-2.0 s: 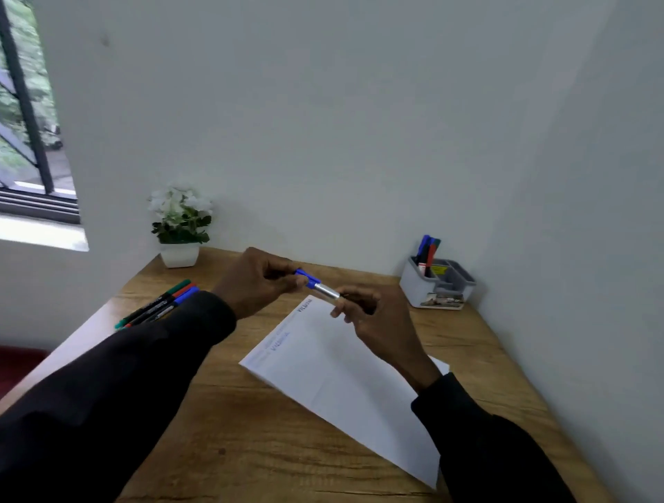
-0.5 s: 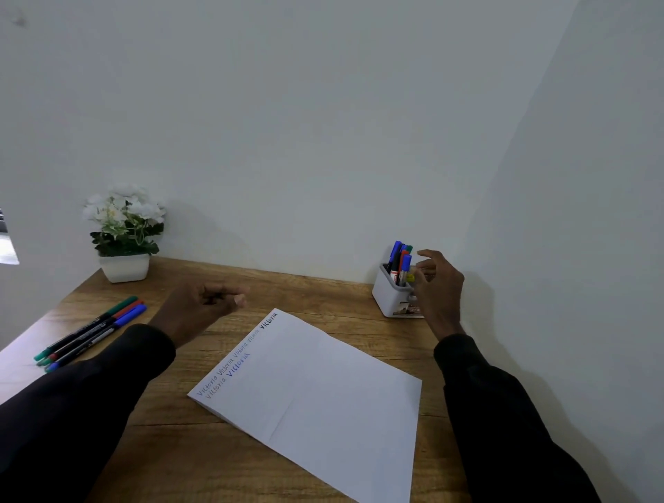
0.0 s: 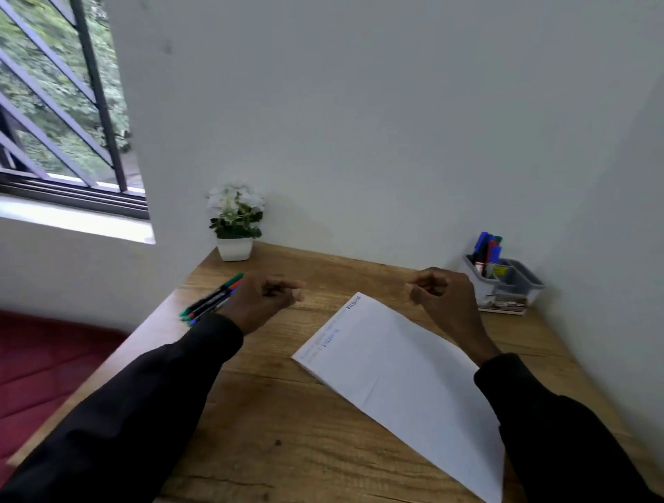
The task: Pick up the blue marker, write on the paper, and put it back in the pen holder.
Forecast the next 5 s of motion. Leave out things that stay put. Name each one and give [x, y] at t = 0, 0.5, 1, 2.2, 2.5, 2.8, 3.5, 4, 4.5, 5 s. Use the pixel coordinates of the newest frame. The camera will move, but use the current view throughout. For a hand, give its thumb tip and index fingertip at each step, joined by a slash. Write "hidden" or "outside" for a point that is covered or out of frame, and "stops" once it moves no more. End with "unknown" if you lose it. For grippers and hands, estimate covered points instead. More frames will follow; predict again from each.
blue marker with black barrel: [211, 310] [211, 310] [208, 311] [361, 286] [364, 296] [389, 292] [376, 312] [371, 313] stops
blue marker cap: [242, 288] [242, 288] hidden [333, 289] [333, 300] [317, 299] [318, 309] stops
left hand: [301, 295]/[305, 285] [216, 294]/[222, 282] [188, 294]/[192, 283] [322, 298]/[326, 290] [319, 307]/[326, 309] [310, 302]/[313, 298] [323, 323]/[325, 316] [324, 331]/[318, 325] stops
right hand: [409, 289]/[409, 286] [297, 292]/[295, 288] [243, 300]/[222, 297] [344, 272]/[343, 289] [349, 288]/[329, 296] [370, 284]/[351, 293] [352, 322]/[350, 322] [348, 321]/[349, 325] [351, 325]/[349, 329] [349, 319]/[349, 325]

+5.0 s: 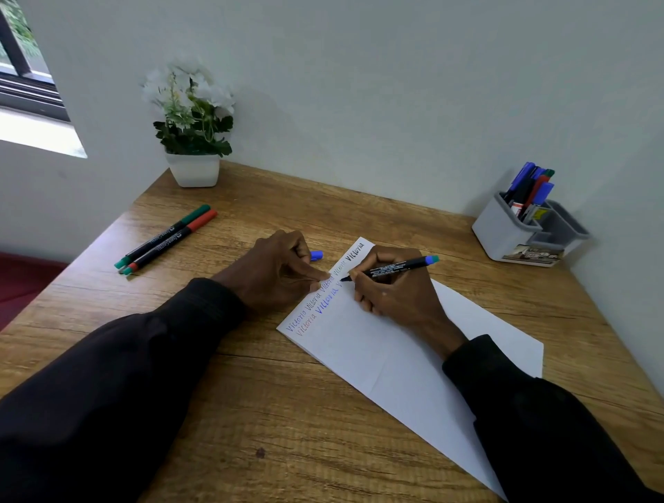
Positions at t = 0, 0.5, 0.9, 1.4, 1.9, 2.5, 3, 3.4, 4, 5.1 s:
blue marker with black barrel: [391, 269] [392, 267] [392, 266] [394, 265] [396, 263] [395, 262] [396, 261] [398, 261] [406, 253] [396, 264]
blue marker cap: [315, 255] [315, 256] [315, 255] [315, 256] [316, 255] [315, 255] [315, 256] [316, 256] [306, 256] [341, 258]
left hand: [322, 288]/[320, 279] [324, 287]/[320, 280] [324, 287]/[320, 278] [324, 288]/[327, 280] [325, 289]/[339, 274] [322, 288]/[337, 275] [323, 289]/[337, 275] [322, 288]/[329, 283] [305, 261]/[305, 237] [331, 262]/[345, 249]
right hand: [356, 271]/[357, 281] [356, 269]/[357, 278] [356, 266]/[357, 276] [359, 267]/[360, 277] [361, 266]/[361, 276] [363, 266]/[363, 275] [366, 266]/[363, 273] [367, 268]/[366, 274] [370, 252]/[369, 255] [392, 260]/[381, 257]

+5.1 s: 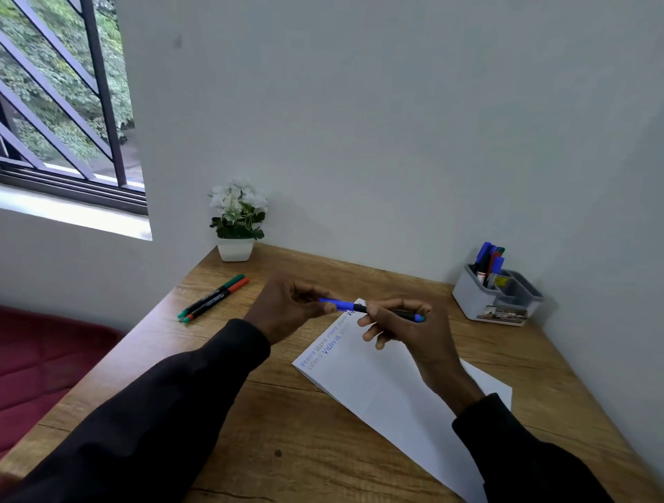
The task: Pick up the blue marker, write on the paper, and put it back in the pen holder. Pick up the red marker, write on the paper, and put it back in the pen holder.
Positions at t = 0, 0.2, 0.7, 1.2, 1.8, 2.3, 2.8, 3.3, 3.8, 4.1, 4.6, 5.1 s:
blue marker with black barrel: [377, 310] [383, 312] [388, 307] [486, 284] [501, 271] stops
red marker with black barrel: [216, 300] [216, 300] [216, 300] [216, 300] [216, 300] [216, 300] [216, 300] [216, 300] [211, 305] [245, 308] [337, 266] [387, 284]
blue marker cap: [338, 305] [347, 306] [373, 290] [497, 261] [506, 261] [508, 267] [505, 272] stops
red marker cap: [238, 285] [238, 285] [238, 285] [238, 285] [238, 285] [238, 285] [238, 285] [238, 285] [269, 288] [289, 289] [324, 292] [353, 291]
left hand: [332, 309]/[340, 298] [344, 311]/[353, 301] [370, 293]/[368, 282] [402, 290]/[402, 282] [379, 293]/[379, 284] [364, 295]/[364, 285] [275, 291]/[278, 280] [193, 287]/[195, 276] [194, 289]/[196, 278] [208, 292]/[211, 280] [294, 301]/[297, 286] [344, 299]/[346, 292]
right hand: [374, 307]/[367, 306] [380, 307]/[374, 310] [396, 319]/[397, 313] [488, 290]/[509, 245] [508, 269]/[517, 251] [517, 273]/[514, 262] [358, 292]/[354, 289] [261, 290]/[258, 285] [243, 297]/[221, 293] [258, 303]/[250, 302] [336, 275]/[331, 266] [367, 272]/[360, 292]

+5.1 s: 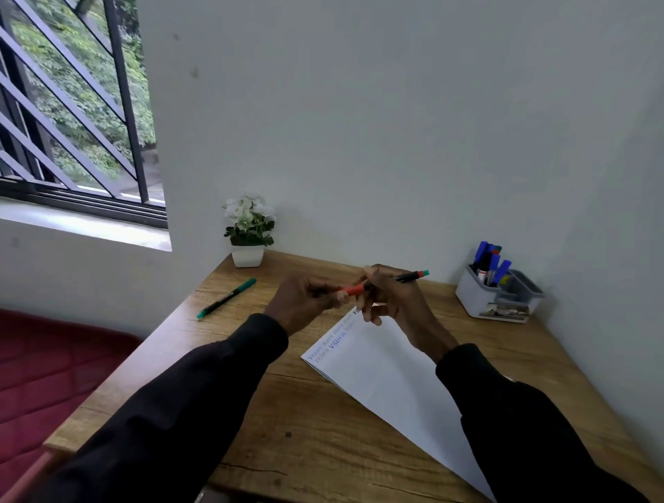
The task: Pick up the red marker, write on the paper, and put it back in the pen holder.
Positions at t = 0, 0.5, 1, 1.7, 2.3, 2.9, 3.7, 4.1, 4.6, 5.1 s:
red marker with black barrel: [385, 282] [389, 283] [396, 291] [392, 305] stops
red marker cap: [355, 290] [352, 293] [328, 307] [335, 305] stops
left hand: [346, 297]/[347, 291] [339, 299]/[343, 298] [327, 301]/[328, 296] [342, 323]/[346, 310] [342, 322]/[341, 310] [341, 323]/[341, 308] [341, 323]/[341, 308] [341, 326]/[347, 312] stops
right hand: [366, 272]/[361, 291] [370, 276]/[352, 293] [373, 302]/[371, 304] [367, 312]/[370, 316] [364, 313]/[364, 316] [366, 314]/[366, 317] [366, 313]/[366, 316] [368, 313]/[370, 317] stops

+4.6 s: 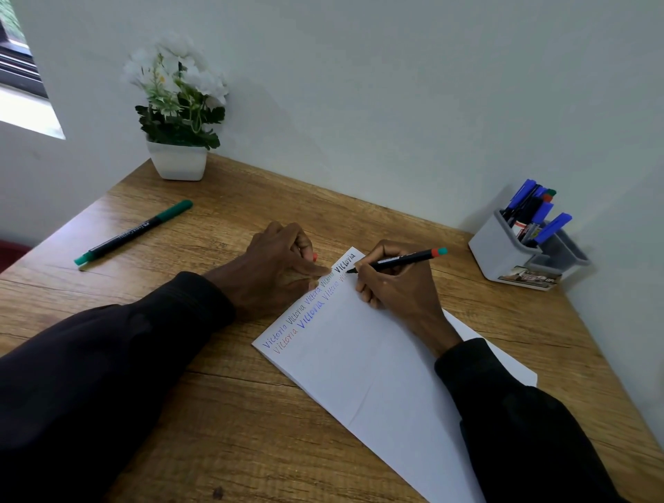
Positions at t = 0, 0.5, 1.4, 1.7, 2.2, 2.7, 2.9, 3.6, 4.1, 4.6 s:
red marker with black barrel: [397, 261] [398, 260] [401, 258] [401, 257] [423, 250] [421, 238] [397, 261] [427, 280] [451, 284] [503, 248]
red marker cap: [314, 257] [315, 257] [313, 257] [314, 256] [299, 253] [301, 244] [310, 244] [366, 263] [414, 265] [517, 217]
left hand: [318, 287]/[329, 273] [320, 287]/[336, 274] [323, 286]/[336, 273] [323, 284]/[330, 273] [309, 258]/[316, 235] [294, 250]/[297, 238] [306, 253]/[308, 237] [355, 277]/[358, 255] [414, 271]/[417, 262] [425, 240]/[429, 229]
right hand: [363, 267]/[365, 276] [365, 265]/[365, 273] [367, 263]/[367, 272] [366, 263]/[368, 270] [384, 247]/[384, 251] [401, 232]/[400, 236] [401, 254]/[381, 252] [441, 281]/[426, 277] [447, 284]/[458, 289] [492, 249]/[537, 182]

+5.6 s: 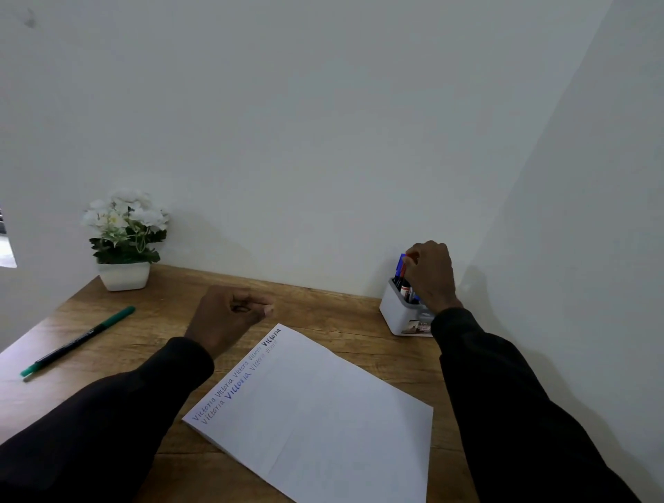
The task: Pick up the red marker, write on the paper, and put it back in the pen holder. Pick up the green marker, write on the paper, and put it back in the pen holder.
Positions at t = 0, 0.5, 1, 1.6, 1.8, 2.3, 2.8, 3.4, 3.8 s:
green marker with black barrel: [78, 341] [78, 341] [78, 341] [78, 341] [78, 341] [78, 341] [151, 344] [294, 292] [320, 304]
left hand: [272, 312]/[274, 302] [267, 312]/[268, 304] [250, 311]/[253, 304] [174, 320]/[177, 312] [119, 325]/[122, 316] [22, 340]/[26, 329] [80, 335]/[82, 327] [246, 326]/[250, 313] [268, 317]/[272, 309]
right hand: [410, 258]/[409, 261] [429, 267]/[412, 256] [417, 260]/[406, 253] [284, 302]/[275, 299] [233, 309]/[229, 306] [132, 328]/[111, 312] [173, 340]/[164, 337] [280, 304]/[281, 303] [300, 313]/[296, 308]

